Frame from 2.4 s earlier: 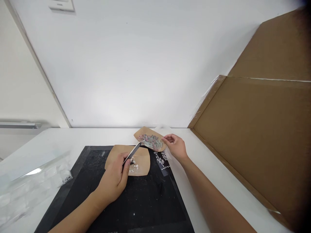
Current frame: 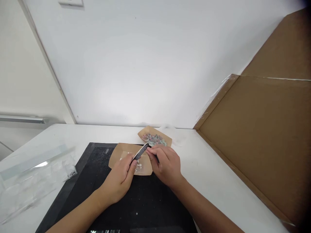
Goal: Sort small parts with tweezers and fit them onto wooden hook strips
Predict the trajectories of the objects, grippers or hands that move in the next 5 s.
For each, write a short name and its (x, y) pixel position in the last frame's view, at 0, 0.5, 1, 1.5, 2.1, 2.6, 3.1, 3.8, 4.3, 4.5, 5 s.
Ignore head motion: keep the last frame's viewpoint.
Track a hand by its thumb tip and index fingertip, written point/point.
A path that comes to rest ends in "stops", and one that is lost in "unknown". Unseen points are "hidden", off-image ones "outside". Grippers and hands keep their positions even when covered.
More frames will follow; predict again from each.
left hand: (138, 162)/(139, 167) (137, 161)/(139, 166) (137, 162)/(139, 165) (136, 161)/(138, 166) (136, 161)/(138, 168) (137, 160)/(137, 169) (137, 161)/(137, 170) (138, 162)/(136, 172) (138, 163)/(138, 171) (138, 162)/(137, 172) (138, 161)/(135, 173)
right hand: (150, 153)/(148, 153) (146, 155)/(146, 159) (148, 152)/(149, 157) (144, 155)/(146, 161) (144, 155)/(146, 161) (145, 154)/(147, 158) (146, 153)/(147, 157) (145, 154)/(147, 160) (146, 154)/(147, 159) (146, 154)/(147, 158) (143, 157)/(146, 163)

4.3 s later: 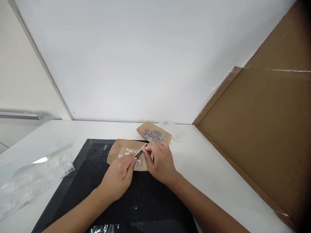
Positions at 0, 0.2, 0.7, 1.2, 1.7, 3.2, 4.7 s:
black nail file: (138, 155) (138, 154) (138, 153) (137, 151) (137, 151) (130, 158) hidden
left hand: (136, 159)/(137, 167) (136, 158)/(136, 167) (136, 157)/(134, 169) (136, 156)/(137, 165) (135, 157)/(137, 161) (128, 151)/(128, 152) (137, 164)/(142, 142)
right hand: (145, 149)/(146, 154) (145, 149)/(145, 154) (141, 152)/(145, 159) (141, 153)/(144, 159) (154, 140)/(154, 143) (164, 132)/(162, 133) (167, 138)/(127, 152)

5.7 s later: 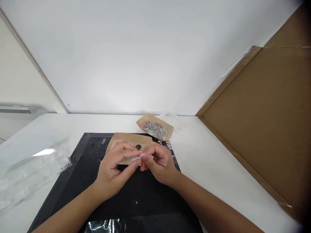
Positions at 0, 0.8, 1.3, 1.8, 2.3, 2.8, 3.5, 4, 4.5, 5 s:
left hand: (137, 160)/(143, 154) (131, 158)/(143, 157) (128, 157)/(119, 170) (128, 160)/(116, 163) (129, 161)/(118, 160) (128, 160)/(120, 162) (143, 174)/(134, 178) (127, 156)/(134, 142) (94, 159)/(77, 170) (34, 196)/(28, 190)
right hand: (141, 156)/(145, 162) (148, 167)/(145, 146) (148, 166)/(146, 146) (144, 168)/(140, 150) (137, 160)/(132, 147) (136, 161)/(133, 148) (147, 145)/(137, 141) (149, 139)/(143, 137) (162, 136)/(161, 119) (163, 135)/(165, 121)

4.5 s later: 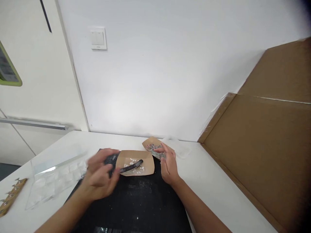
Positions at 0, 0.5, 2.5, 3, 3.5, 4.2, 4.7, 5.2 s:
wooden strip with five metal pegs: (12, 197) (12, 197) (12, 197) (57, 191) (97, 185) (156, 206) (153, 206) (153, 207)
left hand: (114, 165)/(109, 167) (60, 196)/(55, 191) unknown
right hand: (163, 156)/(162, 142) (164, 156)/(165, 144) (163, 157)/(161, 163) (165, 156)/(163, 159) (161, 157)/(159, 152) (158, 161)/(158, 153) (156, 161)/(157, 153) (156, 157)/(152, 158)

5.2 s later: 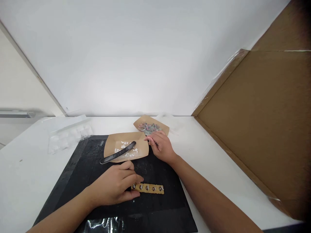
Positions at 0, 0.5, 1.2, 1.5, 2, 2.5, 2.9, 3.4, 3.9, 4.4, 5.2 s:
black nail file: (120, 153) (124, 150) (126, 151) (125, 146) (126, 146) (127, 149) (131, 153) stops
left hand: (138, 192)/(143, 181) (122, 155)/(124, 145) (121, 154)/(119, 158) (121, 152)/(122, 150) (122, 153)/(124, 151) (126, 155)/(131, 147) (130, 158)/(135, 153) (127, 157)/(131, 159) (125, 156)/(130, 161) (125, 157)/(130, 160) (126, 158)/(131, 162)
right hand: (149, 138)/(144, 140) (155, 131)/(149, 127) (155, 135)/(156, 133) (157, 133)/(156, 134) (158, 129)/(155, 130) (150, 134)/(148, 133) (140, 146)/(138, 146) (136, 147)/(139, 152) (134, 148)/(138, 155) (138, 142)/(140, 148) (137, 147)/(138, 152)

